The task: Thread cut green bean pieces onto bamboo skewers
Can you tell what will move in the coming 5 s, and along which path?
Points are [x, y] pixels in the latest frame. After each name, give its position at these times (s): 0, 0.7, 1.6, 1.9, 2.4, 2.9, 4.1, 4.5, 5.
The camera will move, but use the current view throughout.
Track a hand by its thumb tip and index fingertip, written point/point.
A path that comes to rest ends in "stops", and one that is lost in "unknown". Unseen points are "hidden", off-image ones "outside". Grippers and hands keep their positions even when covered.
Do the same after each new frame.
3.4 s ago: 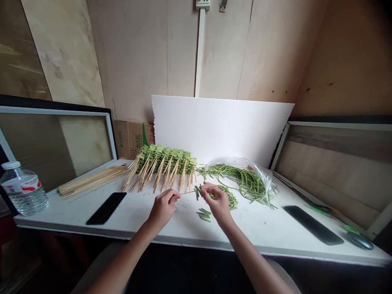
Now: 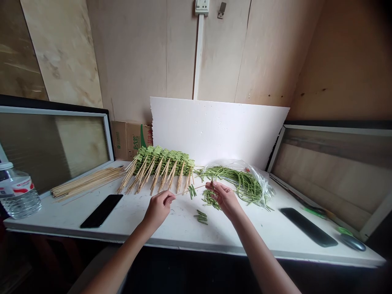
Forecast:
cut green bean piece: [212, 183] [210, 183] [198, 192] [198, 191] [194, 187] [195, 188] hidden hidden hidden
cut green bean piece: hidden [202, 212] [202, 212] [202, 212] [201, 213] [205, 198] [212, 184] stops
right hand: [214, 182]/[209, 184] [212, 183]/[208, 184] [200, 191]/[198, 193] [200, 190]/[197, 192] [202, 215]/[203, 216] [204, 197]/[205, 199] [214, 183]/[211, 184] stops

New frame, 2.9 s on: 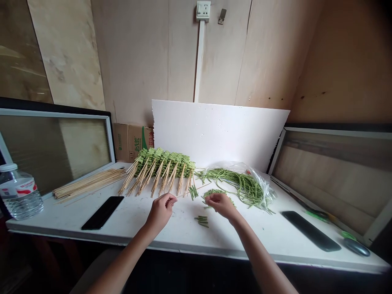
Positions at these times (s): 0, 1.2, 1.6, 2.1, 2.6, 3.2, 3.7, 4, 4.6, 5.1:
cut green bean piece: [206, 200] [212, 187] [212, 187] [212, 187] [210, 189] [201, 195] [195, 189] [196, 190] hidden hidden
cut green bean piece: [203, 217] [203, 217] [203, 217] [203, 217] [203, 217] [203, 217] [203, 217] [202, 216] [209, 197] [214, 187]
right hand: [205, 200]/[205, 202] [215, 185]/[211, 187] [215, 185]/[211, 187] [213, 186]/[211, 188] [211, 188]/[209, 190] [202, 195]/[201, 197] [203, 212]/[203, 212] [202, 217]/[204, 220] [207, 196]/[207, 199] [216, 184]/[211, 188]

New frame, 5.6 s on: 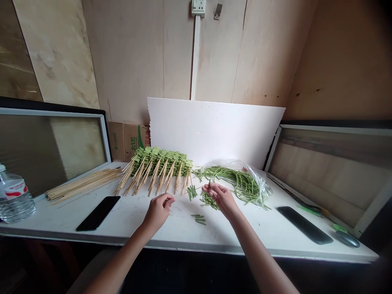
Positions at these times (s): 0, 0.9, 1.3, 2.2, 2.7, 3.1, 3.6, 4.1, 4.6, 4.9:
cut green bean piece: [209, 185] [209, 184] [207, 184] [198, 192] [192, 187] [193, 187] hidden hidden hidden hidden
cut green bean piece: [196, 215] [196, 215] [196, 215] [196, 215] [194, 215] [199, 200] [209, 186] stops
right hand: [211, 183]/[208, 186] [211, 184]/[208, 187] [209, 185]/[207, 187] [199, 190]/[198, 194] [197, 213]/[196, 216] [198, 201]/[198, 204] [211, 184]/[207, 187] stops

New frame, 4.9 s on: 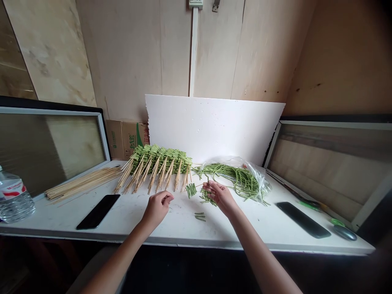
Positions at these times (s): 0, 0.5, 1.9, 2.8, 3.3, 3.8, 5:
cut green bean piece: [208, 182] [207, 182] [205, 185] [202, 188] [194, 186] [193, 188] hidden
cut green bean piece: [199, 213] [199, 213] [199, 213] [199, 213] [199, 213] [199, 213] [208, 183]
right hand: [210, 181]/[207, 183] [210, 181]/[206, 184] [206, 183]/[203, 186] [203, 186]/[200, 189] [197, 193]/[195, 196] [201, 211]/[199, 213] [210, 183]/[206, 184]

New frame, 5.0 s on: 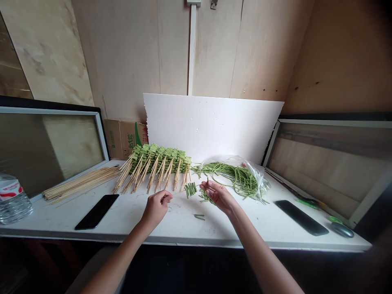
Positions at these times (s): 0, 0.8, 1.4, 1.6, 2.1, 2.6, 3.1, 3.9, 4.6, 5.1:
cut green bean piece: [207, 182] [206, 181] [205, 183] [205, 183] [207, 177] [207, 179] [207, 179] [206, 180] [197, 186] [204, 182]
right hand: [209, 182]/[205, 183] [208, 183]/[206, 183] [206, 184]/[204, 184] [206, 184]/[204, 183] [208, 181]/[208, 178] [211, 179]/[207, 178] [210, 179]/[206, 179] [208, 181]/[206, 182] [200, 186]/[198, 187] [205, 184]/[204, 182]

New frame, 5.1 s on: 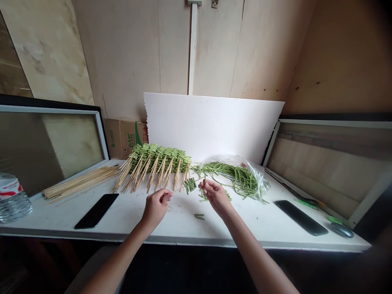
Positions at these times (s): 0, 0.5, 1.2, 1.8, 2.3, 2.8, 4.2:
cut green bean piece: [204, 182] [208, 179] [219, 186] hidden hidden hidden hidden
cut green bean piece: [199, 214] [199, 214] [199, 214] [199, 214] [199, 214] [208, 182] [206, 181]
right hand: [205, 184]/[204, 182] [210, 180]/[207, 181] [217, 187]/[219, 188] [210, 189]/[210, 190] [200, 215]/[200, 215] [209, 183]/[206, 184] [207, 182]/[205, 183]

